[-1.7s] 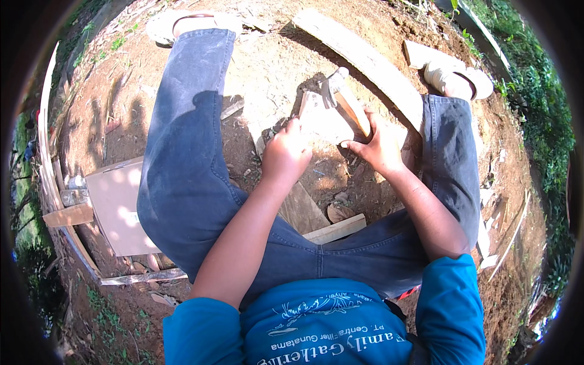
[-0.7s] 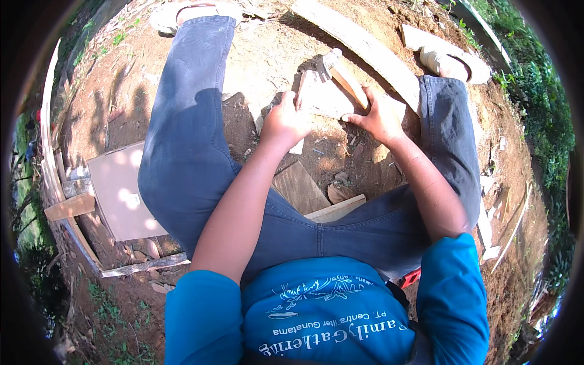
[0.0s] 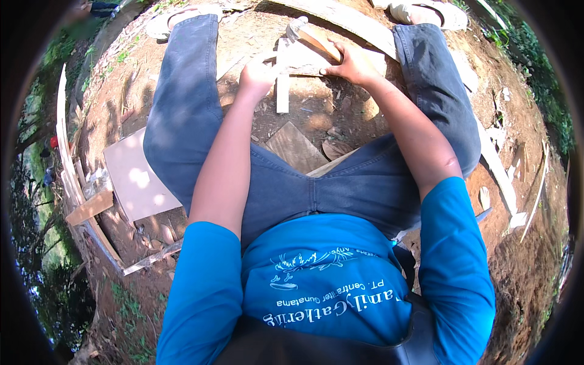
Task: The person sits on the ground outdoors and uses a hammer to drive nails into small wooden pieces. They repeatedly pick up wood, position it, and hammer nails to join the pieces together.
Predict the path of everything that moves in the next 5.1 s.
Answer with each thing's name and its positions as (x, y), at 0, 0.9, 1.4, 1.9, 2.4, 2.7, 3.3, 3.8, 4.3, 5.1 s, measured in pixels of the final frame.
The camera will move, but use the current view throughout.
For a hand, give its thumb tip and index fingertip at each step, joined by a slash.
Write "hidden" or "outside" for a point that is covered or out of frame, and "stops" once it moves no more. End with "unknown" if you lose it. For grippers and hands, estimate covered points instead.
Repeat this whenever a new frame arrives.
claw hammer with wooden handle: (326, 49) (346, 51) (345, 56) (342, 55) (351, 60) (350, 69) (399, 61) (371, 53) (309, 59) (334, 46)
flat pale wooden plank: (321, 58) (320, 59) (325, 61) (322, 61) (330, 58) (330, 62) (337, 60) (319, 65) (315, 67) (320, 57)
left hand: (287, 64)/(280, 58) (282, 61)/(274, 54) (277, 49)/(268, 49) (268, 48)/(266, 51) (328, 72)/(321, 66) (306, 62)/(299, 38) (305, 73)/(304, 56) (294, 87)/(283, 57) (289, 87)/(279, 55) (294, 77)/(284, 50)
right hand: (324, 69)/(333, 41) (342, 65)/(349, 63) (332, 65)/(347, 63) (331, 64)/(341, 64) (329, 64)/(332, 62) (333, 87)/(341, 83) (384, 54)/(389, 63) (344, 64)/(361, 53) (317, 83)/(321, 49) (329, 77)/(341, 39)

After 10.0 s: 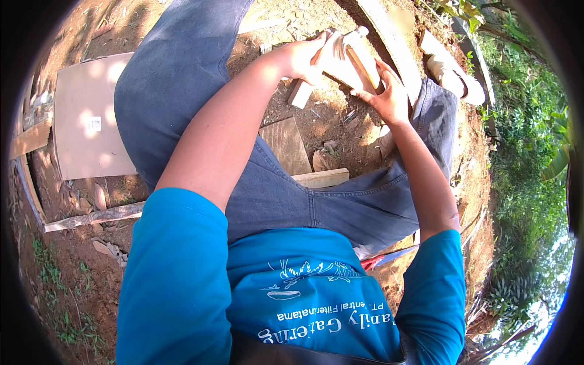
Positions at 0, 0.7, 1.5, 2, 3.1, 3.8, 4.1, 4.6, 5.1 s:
claw hammer with wooden handle: (367, 66) (416, 125) (419, 137) (418, 129) (379, 120) (368, 111) (353, 109) (351, 107) (347, 105)
flat pale wooden plank: (353, 68) (365, 76) stops
small metal nail: hidden hidden (339, 106) (340, 80) (335, 35) (336, 42) (336, 42) (328, 35) (330, 42)
left hand: (316, 83)/(322, 32) (329, 128)/(331, 120) (335, 110)/(329, 103) (339, 87)/(331, 80) (334, 39)/(340, 36) (333, 44)/(342, 41) (335, 45)/(346, 39) (322, 37)/(328, 32) (329, 46)/(336, 42)
right hand: (354, 91)/(375, 65) (406, 116)/(404, 109) (420, 124)/(411, 118) (414, 118)/(407, 113) (366, 114)/(360, 113) (362, 105)/(350, 110) (346, 104)/(337, 111) (343, 103)/(337, 116) (339, 103)/(335, 117)

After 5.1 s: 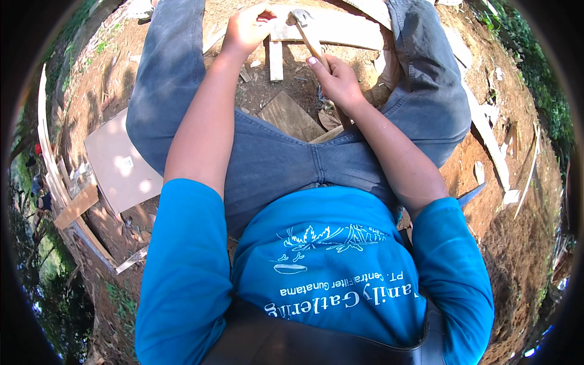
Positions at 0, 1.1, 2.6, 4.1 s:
claw hammer with wooden handle: (319, 58) (326, 41) (322, 49) (314, 19)
left hand: (274, 22)/(277, 15) (274, 12)/(279, 1) (265, 13)/(271, 7) (286, 60)/(252, 34)
right hand: (310, 60)/(317, 74) (314, 50)/(310, 50) (308, 57)/(311, 55) (315, 46)/(325, 9)

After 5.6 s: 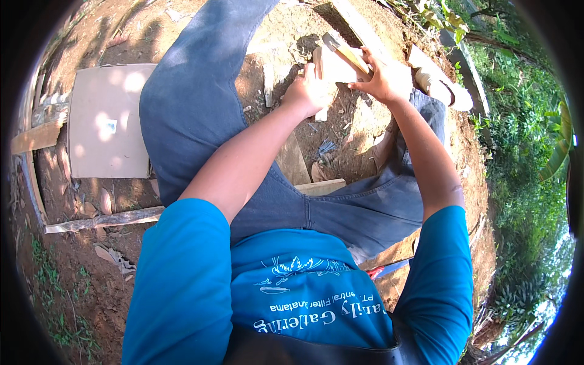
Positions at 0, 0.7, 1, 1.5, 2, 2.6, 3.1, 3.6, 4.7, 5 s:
claw hammer with wooden handle: (355, 60) (358, 64) (362, 63) (362, 62) (360, 62) (360, 62) (358, 62) (357, 60) (346, 107) (338, 105)
flat pale wooden plank: (354, 68) (352, 71) (351, 70) (351, 69) (350, 68) (350, 68) (348, 67) (349, 66) (366, 66) (369, 67)
left hand: (330, 97)/(313, 67) (337, 99)/(307, 61) (330, 89)/(311, 44) (333, 88)/(316, 45) (333, 87)/(317, 45) (331, 87)/(316, 44) (330, 89)/(314, 43) (329, 86)/(317, 40) (322, 81)/(321, 42) (323, 83)/(321, 47)
right hand: (350, 87)/(362, 55) (351, 88)/(364, 47) (353, 87)/(366, 50) (353, 85)/(365, 50) (354, 85)/(365, 46) (352, 84)/(365, 46) (351, 83)/(363, 47) (349, 84)/(363, 46) (325, 116)/(345, 112) (318, 115)/(336, 110)

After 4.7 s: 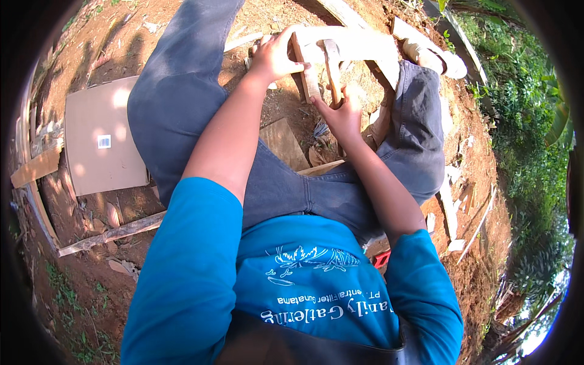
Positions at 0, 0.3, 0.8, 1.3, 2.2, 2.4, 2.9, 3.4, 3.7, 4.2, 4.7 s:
right hand: (314, 99)/(335, 93) (308, 100)/(326, 93) (313, 97)/(325, 90) (326, 92)/(329, 88) (339, 88)/(334, 79) (325, 83)/(319, 82) (335, 81)/(335, 85) (330, 89)/(329, 80) (327, 95)/(327, 87) (325, 88)/(321, 92) (322, 89)/(319, 93)

